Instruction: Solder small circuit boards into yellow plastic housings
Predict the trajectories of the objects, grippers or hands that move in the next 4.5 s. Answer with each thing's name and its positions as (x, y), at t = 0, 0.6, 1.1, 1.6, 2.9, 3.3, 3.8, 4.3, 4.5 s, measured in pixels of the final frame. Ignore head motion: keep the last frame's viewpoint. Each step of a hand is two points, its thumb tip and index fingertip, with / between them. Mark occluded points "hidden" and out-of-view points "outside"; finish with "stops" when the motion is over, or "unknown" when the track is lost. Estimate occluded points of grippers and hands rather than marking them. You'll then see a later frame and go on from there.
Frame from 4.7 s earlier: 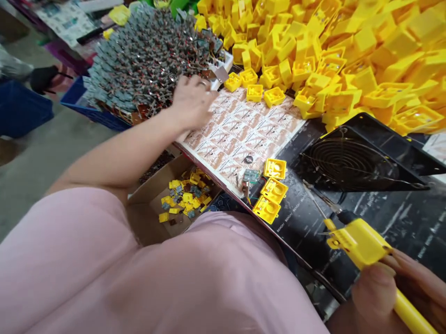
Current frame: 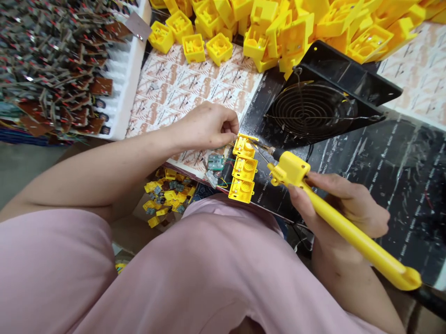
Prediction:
yellow soldering gun: (314, 199) (297, 193) (318, 199) hidden (327, 202) (262, 142) (277, 152) (264, 142) (281, 148)
yellow plastic housing: (241, 190) (241, 190) (241, 190) (232, 194) hidden hidden hidden hidden hidden
yellow plastic housing: hidden hidden hidden hidden (222, 156) (221, 159) (235, 182) stops
yellow plastic housing: hidden hidden hidden hidden (245, 151) (245, 150) (244, 154) (237, 161) (237, 161)
yellow plastic housing: hidden hidden hidden hidden (231, 129) (231, 129) (231, 129) (246, 120) (234, 138)
yellow plastic housing: hidden hidden hidden hidden (206, 128) (203, 126) (203, 126) (209, 112) (211, 108)
left hand: (229, 134)/(232, 136) (232, 139)/(232, 141) (233, 139)/(233, 140) (239, 197)/(242, 175) (218, 145)/(225, 136) (219, 166)/(217, 154) (237, 187)/(235, 163) (243, 115)/(245, 112) (229, 116)/(235, 114)
right hand: (291, 187)/(311, 173) (276, 183)/(287, 191) (293, 188)/(311, 177) unknown

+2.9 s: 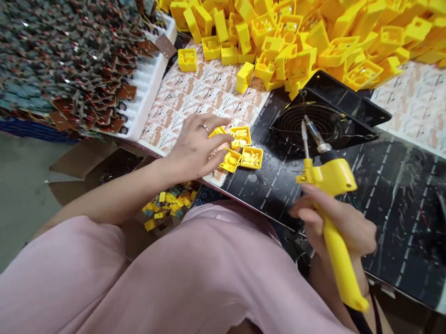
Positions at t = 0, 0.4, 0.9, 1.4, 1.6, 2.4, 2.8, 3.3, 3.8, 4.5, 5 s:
yellow soldering gun: (329, 209) (268, 151) (282, 160) (270, 151) (286, 156) (258, 135) (259, 135) (289, 158) (303, 195) (275, 188) (257, 187)
yellow plastic housing: (230, 161) (228, 164) (241, 186) (240, 187) stops
yellow plastic housing: (252, 158) (251, 157) (250, 161) (243, 165) stops
yellow plastic housing: (240, 137) (240, 137) (240, 137) (253, 130) (242, 144) stops
yellow plastic housing: (217, 135) (214, 132) (214, 132) (220, 121) (222, 117) (232, 98) (240, 122) stops
left hand: (227, 151)/(234, 143) (226, 170)/(224, 159) (242, 191)/(241, 168) (251, 125)/(252, 123) (239, 125)/(243, 124) (239, 94)/(227, 98) (238, 116)/(235, 119) (177, 57)/(173, 45) outside (188, 128)/(191, 100) (186, 163)/(195, 146)
right hand: (291, 208)/(293, 187) (252, 168)/(247, 155) (270, 167)/(260, 157) (252, 167)/(250, 149) (255, 171)/(258, 152) (241, 147)/(240, 132) (243, 148)/(242, 132) (263, 168)/(262, 146) (279, 185)/(282, 167) (250, 195)/(251, 185) (240, 194)/(237, 187)

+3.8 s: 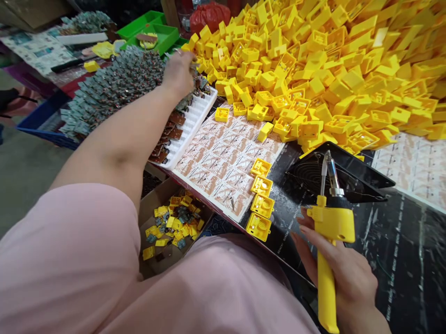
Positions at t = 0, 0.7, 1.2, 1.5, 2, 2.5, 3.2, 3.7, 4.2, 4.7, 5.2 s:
yellow soldering gun: (326, 246) (296, 234) (278, 230) (287, 232) (332, 283) (332, 303) (328, 303) (333, 296) (310, 265) (268, 219) (281, 239)
yellow plastic housing: (259, 226) (259, 226) (257, 227) (257, 224) (257, 224) (257, 224) (257, 224) (257, 224) (257, 224) (251, 219) (253, 222)
small green circuit board: hidden (207, 185) hidden hidden hidden hidden hidden (229, 208) (231, 202) hidden hidden
left hand: (201, 84)/(200, 65) (216, 166)/(223, 144) (211, 196)/(221, 181) (218, 186)/(217, 186) (241, 205)/(241, 205) (243, 210)/(241, 209) (243, 212)/(241, 211) (245, 210)/(241, 210) (246, 207)/(245, 207) (243, 208)/(241, 209) (239, 210)/(235, 212)
right hand: (300, 232)/(305, 216) (269, 237)/(273, 227) (259, 235)/(258, 227) (261, 235)/(263, 222) (294, 270)/(300, 243) (303, 280)/(329, 274) (310, 281)/(315, 288) (305, 274)/(342, 268) (281, 262)/(283, 239) (246, 224)/(250, 213) unknown

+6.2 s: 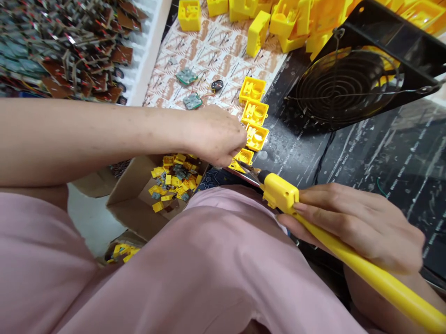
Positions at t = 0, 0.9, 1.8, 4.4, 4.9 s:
yellow soldering gun: (310, 223) (335, 201) (278, 131) (309, 198) (332, 197)
left hand: (226, 157)/(220, 156) (227, 155)/(222, 159) (214, 92)/(220, 92) (238, 138)/(233, 143) (241, 138)/(234, 142)
right hand: (286, 210)/(291, 211) (292, 196)/(321, 154) (251, 148)/(253, 126) (283, 192)/(291, 193) (314, 193)/(311, 195)

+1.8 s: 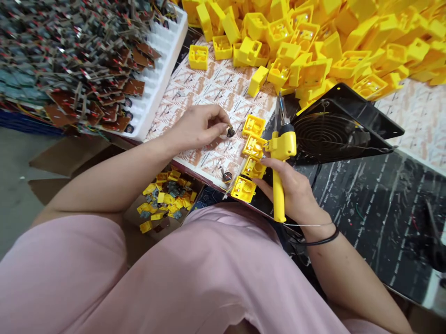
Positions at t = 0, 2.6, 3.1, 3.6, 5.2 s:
yellow soldering gun: (279, 167) (310, 231) (329, 231) (333, 225) hidden
left hand: (222, 126)/(226, 126) (242, 168)/(237, 170) (245, 167)/(238, 169) (238, 167)/(234, 167) (246, 160)/(242, 162)
right hand: (255, 178)/(258, 161) (287, 223)/(296, 226) (315, 228)/(311, 226) (307, 213)/(353, 200) unknown

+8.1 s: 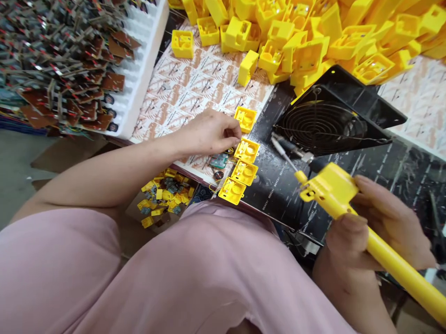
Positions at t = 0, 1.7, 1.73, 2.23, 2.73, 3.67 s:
yellow soldering gun: (352, 221) (318, 207) (318, 206) (316, 214) (307, 211) hidden
left hand: (233, 140)/(237, 141) (206, 142)/(210, 142) (206, 146)/(210, 145) (233, 144)/(232, 147) (234, 148)/(232, 153) (236, 147)/(230, 151)

